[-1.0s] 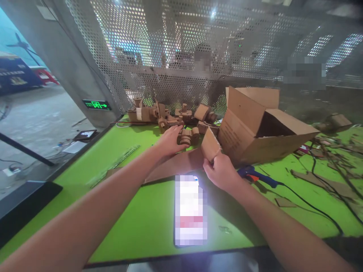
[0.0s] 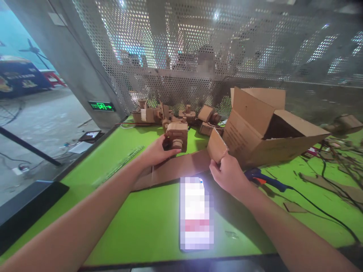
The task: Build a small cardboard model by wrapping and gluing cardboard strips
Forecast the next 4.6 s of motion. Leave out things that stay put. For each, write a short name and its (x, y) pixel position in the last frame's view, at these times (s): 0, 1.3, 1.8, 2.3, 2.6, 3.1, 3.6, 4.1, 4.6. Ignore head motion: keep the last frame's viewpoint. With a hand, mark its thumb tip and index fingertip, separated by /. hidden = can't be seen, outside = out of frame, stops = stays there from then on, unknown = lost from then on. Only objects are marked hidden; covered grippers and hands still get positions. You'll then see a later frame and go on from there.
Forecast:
long cardboard strip: (186, 165) (197, 155) (200, 155) (201, 159) (201, 159) (200, 159) stops
small cardboard camera model: (177, 137) (176, 132) (176, 132) (176, 132) (176, 132) (176, 132) (180, 128) (183, 133) (181, 133)
left hand: (182, 150)/(176, 139) (192, 170)/(193, 144) (192, 170)/(195, 144) (193, 173)/(196, 148) (192, 171)/(195, 147) (192, 173)/(197, 148) (193, 137)/(177, 119) (183, 132)/(182, 116) (179, 128)/(184, 118)
right hand: (213, 164)/(217, 172) (216, 150)/(216, 161) (218, 150)/(216, 161) (210, 156)/(212, 148) (209, 158)/(205, 168) (206, 161)/(207, 155) (207, 155)/(203, 158) (206, 156)/(203, 161) (205, 160)/(202, 168)

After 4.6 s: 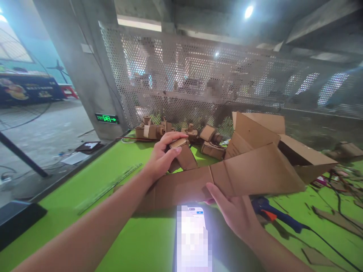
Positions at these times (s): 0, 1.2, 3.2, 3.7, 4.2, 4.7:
long cardboard strip: (200, 183) (200, 184) (198, 185) (194, 186) stops
left hand: (182, 149)/(187, 138) (175, 133)/(179, 136) (186, 143)/(196, 152) (183, 142)/(194, 151) (168, 133)/(186, 143) (173, 149)/(173, 149)
right hand: (208, 185)/(204, 195) (208, 185)/(204, 196) (206, 187)/(204, 199) (203, 191)/(197, 194) (204, 187)/(200, 209) (202, 187)/(197, 203)

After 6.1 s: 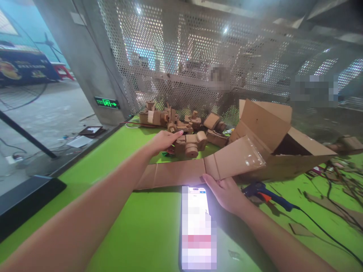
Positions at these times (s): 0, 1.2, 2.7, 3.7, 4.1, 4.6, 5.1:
long cardboard strip: (194, 171) (211, 163) (211, 163) (209, 167) (203, 171) (199, 170) (198, 173)
small cardboard camera model: (190, 145) (197, 148) (197, 148) (197, 148) (197, 150) (196, 145) (200, 133)
left hand: (186, 133)/(181, 144) (207, 182)/(209, 165) (208, 181)/(205, 148) (203, 185)/(200, 156) (186, 156)/(185, 140) (191, 153)/(184, 143) (205, 161)/(198, 145)
right hand: (204, 178)/(208, 190) (209, 169)/(206, 165) (214, 166)/(214, 177) (217, 165)/(218, 163) (211, 170)/(211, 183) (209, 168)/(211, 191) (207, 167)/(213, 191)

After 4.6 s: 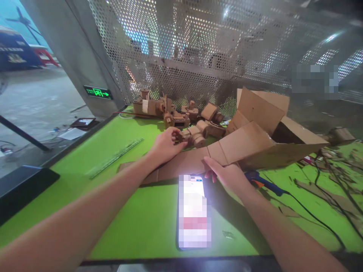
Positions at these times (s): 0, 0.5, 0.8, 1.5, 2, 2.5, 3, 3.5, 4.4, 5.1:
small cardboard camera model: (193, 135) (196, 122) (197, 126) (193, 126) (194, 127) (195, 127) (196, 127) (195, 126) (193, 128) (189, 127)
left hand: (187, 143)/(181, 134) (201, 151)/(194, 135) (207, 152)/(198, 139) (201, 148)/(195, 141) (199, 148)/(196, 144) (201, 148)/(199, 142) (202, 149)/(199, 143) (202, 148)/(198, 143) (199, 150)/(195, 142) (197, 150)/(192, 143)
right hand: (205, 158)/(207, 179) (203, 157)/(209, 179) (201, 160)/(207, 178) (201, 161)/(207, 185) (200, 161)/(205, 184) (201, 160)/(203, 181) (203, 160)/(204, 183) (202, 159)/(204, 183) (207, 155)/(204, 164) (210, 153)/(208, 163)

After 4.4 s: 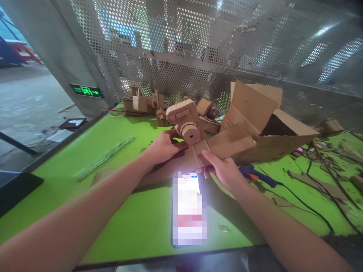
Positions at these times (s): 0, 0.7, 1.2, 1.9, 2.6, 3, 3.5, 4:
left hand: (193, 146)/(190, 139) (191, 146)/(186, 139) (190, 145)/(186, 140) (189, 147)/(185, 140) (187, 144)/(185, 134) (183, 144)/(182, 132) (186, 147)/(183, 135) (186, 149)/(183, 139)
right hand: (201, 151)/(198, 160) (204, 149)/(202, 159) (204, 149)/(202, 160) (205, 151)/(206, 165) (205, 153)/(207, 166) (208, 152)/(215, 167) (198, 158)/(199, 171) (200, 158)/(205, 174)

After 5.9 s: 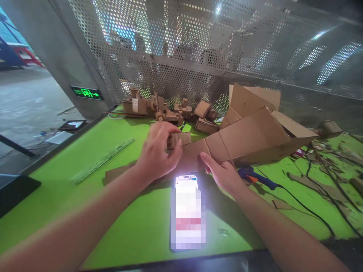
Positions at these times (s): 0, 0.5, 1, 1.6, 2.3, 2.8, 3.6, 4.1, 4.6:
long cardboard strip: (194, 156) (197, 154) (200, 153) (204, 153) (204, 149) (214, 146) (212, 140) (198, 144) (173, 168)
small cardboard camera model: (179, 141) (173, 128) (184, 130) (199, 133) (199, 133) (199, 133) hidden hidden (210, 131)
left hand: (178, 143)/(180, 135) (181, 141)/(182, 129) (192, 151)/(190, 148) (191, 152)/(188, 147) (175, 137)/(165, 149) (171, 131)/(157, 145) (176, 130)/(173, 128) (171, 130)/(168, 126) (164, 129)/(159, 118)

